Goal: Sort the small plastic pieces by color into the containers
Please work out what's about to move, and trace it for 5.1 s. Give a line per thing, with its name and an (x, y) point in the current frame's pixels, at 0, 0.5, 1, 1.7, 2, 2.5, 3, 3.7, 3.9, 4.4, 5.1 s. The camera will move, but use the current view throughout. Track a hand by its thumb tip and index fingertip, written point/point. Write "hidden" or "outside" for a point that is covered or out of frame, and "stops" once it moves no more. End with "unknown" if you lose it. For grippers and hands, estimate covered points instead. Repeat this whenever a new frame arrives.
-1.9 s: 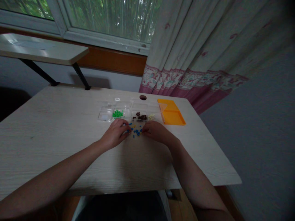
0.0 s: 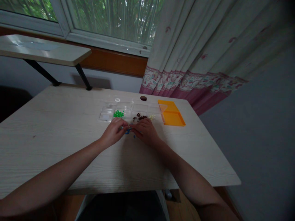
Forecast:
left hand: (129, 127)/(127, 129) (128, 127)/(131, 126) (129, 129)/(131, 127) (129, 129)/(131, 128) (129, 129)/(131, 128) (123, 124)/(127, 122) (118, 124)/(124, 122) (118, 126)/(125, 122) (122, 127)/(129, 125) (123, 128)/(130, 123) (125, 130)/(133, 125)
right hand: (132, 130)/(129, 126) (145, 119)/(144, 118) (152, 116)/(151, 117) (143, 132)/(141, 132) (143, 129)/(141, 131) (160, 113)/(159, 114) (156, 115)/(153, 112) (142, 128)/(135, 125) (139, 130)/(131, 124) (137, 132)/(128, 122) (143, 126)/(137, 123)

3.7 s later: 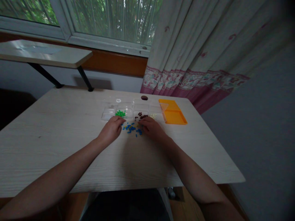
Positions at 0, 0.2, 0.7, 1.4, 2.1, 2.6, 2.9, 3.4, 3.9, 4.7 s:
left hand: (120, 125)/(127, 122) (124, 127)/(131, 124) (125, 128)/(132, 123) (127, 129)/(135, 124) (130, 132)/(133, 128) (131, 130)/(134, 126) (131, 130)/(133, 126) (131, 129)/(133, 126) (130, 126)/(131, 127) (110, 112)/(109, 112)
right hand: (144, 127)/(137, 124) (141, 129)/(133, 123) (139, 131)/(130, 121) (145, 125)/(139, 122) (140, 126)/(136, 124) (140, 126)/(138, 127) (140, 126)/(137, 126) (138, 126)/(136, 127) (134, 127)/(132, 127) (136, 128)/(135, 127)

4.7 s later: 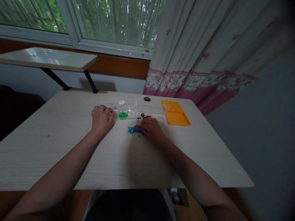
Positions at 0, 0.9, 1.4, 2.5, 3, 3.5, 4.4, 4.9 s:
left hand: (114, 113)/(113, 113) (131, 128)/(134, 125) (133, 127)/(133, 127) (111, 115)/(112, 114) (112, 113)/(113, 113) (132, 127)/(135, 123) (112, 113)/(111, 116) (111, 112)/(109, 115)

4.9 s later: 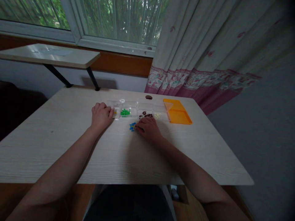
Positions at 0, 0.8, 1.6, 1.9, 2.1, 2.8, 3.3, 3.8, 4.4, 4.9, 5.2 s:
left hand: (113, 110)/(111, 113) (133, 122)/(129, 125) (134, 122)/(134, 123) (134, 120)/(133, 123) (130, 118)/(129, 119) (113, 109)/(111, 110) (132, 123)/(134, 121) (133, 124)/(132, 125) (113, 109)/(112, 112) (114, 108)/(110, 113) (119, 111)/(118, 113)
right hand: (136, 128)/(136, 127) (136, 127)/(137, 128) (136, 125)/(134, 123) (137, 124)/(134, 122) (136, 125)/(134, 123) (135, 128)/(135, 127) (136, 124)/(135, 123) (134, 125)/(134, 124) (135, 126)/(135, 126) (138, 121)/(138, 122) (138, 119)/(138, 121)

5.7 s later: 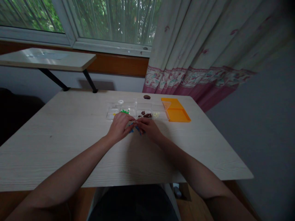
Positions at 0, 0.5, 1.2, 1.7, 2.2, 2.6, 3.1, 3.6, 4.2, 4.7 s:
left hand: (135, 125)/(134, 121) (123, 115)/(121, 116) (112, 110)/(109, 115) (132, 126)/(132, 124) (133, 127)/(132, 127) (114, 111)/(111, 115) (117, 112)/(113, 118) (138, 132)/(135, 129) (127, 119)/(123, 123) (110, 107)/(111, 111)
right hand: (135, 122)/(135, 126) (142, 124)/(142, 124) (149, 132)/(145, 133) (142, 127)/(142, 127) (137, 128)/(137, 131) (151, 132)/(149, 132) (148, 131)/(146, 131) (138, 129)/(138, 130) (152, 123)/(151, 124) (151, 127)/(150, 128)

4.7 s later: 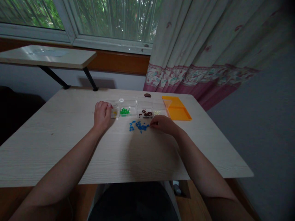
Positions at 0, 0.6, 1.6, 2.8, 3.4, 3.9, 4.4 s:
left hand: (110, 105)/(112, 110) (111, 106)/(114, 105) (134, 126)/(133, 126) (116, 110)/(112, 116) (119, 111)/(118, 109) (135, 129)/(133, 123) (135, 127)/(132, 127)
right hand: (151, 125)/(151, 126) (150, 123)/(148, 125) (137, 125)/(137, 127) (144, 121)/(142, 121) (144, 123)/(142, 120) (137, 130)/(140, 123) (141, 126)/(142, 124)

